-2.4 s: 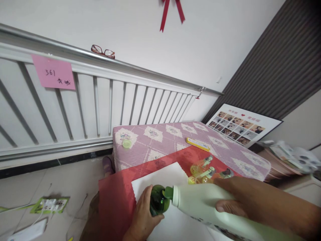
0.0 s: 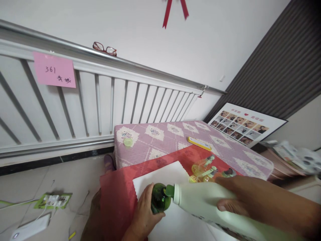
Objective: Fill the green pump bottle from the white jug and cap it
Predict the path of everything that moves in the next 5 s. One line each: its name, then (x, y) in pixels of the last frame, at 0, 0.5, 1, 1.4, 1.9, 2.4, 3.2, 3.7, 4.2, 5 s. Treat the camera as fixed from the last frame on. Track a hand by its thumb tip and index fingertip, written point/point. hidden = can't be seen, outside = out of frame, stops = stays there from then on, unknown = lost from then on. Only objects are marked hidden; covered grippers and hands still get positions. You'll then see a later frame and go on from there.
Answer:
white detergent jug: (215, 208) (221, 205) (226, 203) (180, 160) (171, 158) stops
black pump head with tube: hidden hidden hidden (199, 204) (199, 204) (196, 201) (214, 181) (183, 176) (177, 186) (172, 189)

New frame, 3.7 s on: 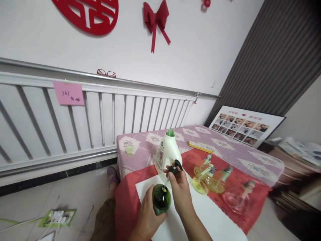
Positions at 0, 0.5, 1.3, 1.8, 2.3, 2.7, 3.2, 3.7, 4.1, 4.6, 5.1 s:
green bottle: (161, 199) (161, 199) (160, 200) (160, 200) (160, 200) (159, 200) (160, 200) (161, 203) (162, 208) (163, 210) (162, 206)
black pump head with tube: (175, 168) (172, 180) (168, 184) (167, 186) (167, 186) (167, 189) stops
left hand: (161, 212)/(152, 186) (161, 212)/(153, 186) (160, 212)/(153, 186) (161, 212)/(152, 186) (161, 213)/(152, 186) (161, 213)/(152, 186) (160, 212)/(151, 185) (157, 199)/(153, 182) (166, 191)/(165, 187) (164, 190)/(164, 186) (160, 200)/(159, 185)
right hand: (170, 171)/(171, 166) (169, 182)/(168, 176) (165, 188)/(163, 180) (164, 190)/(162, 181) (164, 191)/(162, 182) (164, 192)/(163, 188) (163, 192)/(163, 189) (165, 192)/(163, 190) (166, 193)/(163, 190) (168, 195)/(161, 178) (168, 195)/(161, 185)

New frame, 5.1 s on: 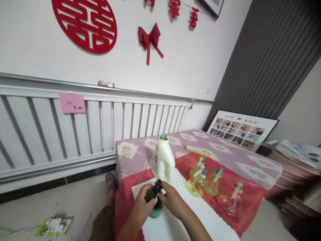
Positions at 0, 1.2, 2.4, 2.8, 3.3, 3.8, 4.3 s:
green bottle: (154, 205) (155, 198) (157, 201) (156, 199) stops
left hand: (153, 199)/(153, 186) (154, 193)/(155, 185) (155, 194)/(155, 185) (154, 195)/(154, 185) (154, 195)/(154, 186) (153, 193)/(153, 185) (155, 192)/(154, 184)
right hand: (160, 194)/(154, 185) (156, 190)/(158, 190) (157, 191)/(155, 187) (155, 191)/(156, 182) (156, 190)/(155, 183) (154, 189)/(155, 184) (154, 188)/(155, 188)

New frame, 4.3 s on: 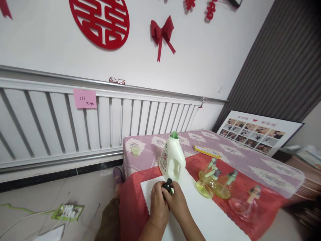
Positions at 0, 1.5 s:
black pump head with tube: (169, 185) (173, 193)
left hand: (165, 190)/(164, 182) (169, 212)/(157, 187)
right hand: (164, 187)/(166, 187) (167, 193)/(169, 190)

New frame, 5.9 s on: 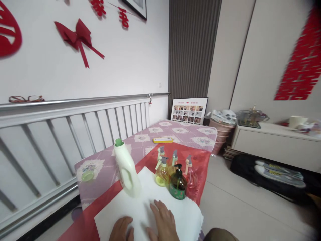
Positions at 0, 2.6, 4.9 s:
white detergent jug: (127, 170) (127, 170) (125, 199)
left hand: (129, 226)/(130, 219) (124, 200)/(120, 168) (147, 188)/(142, 184)

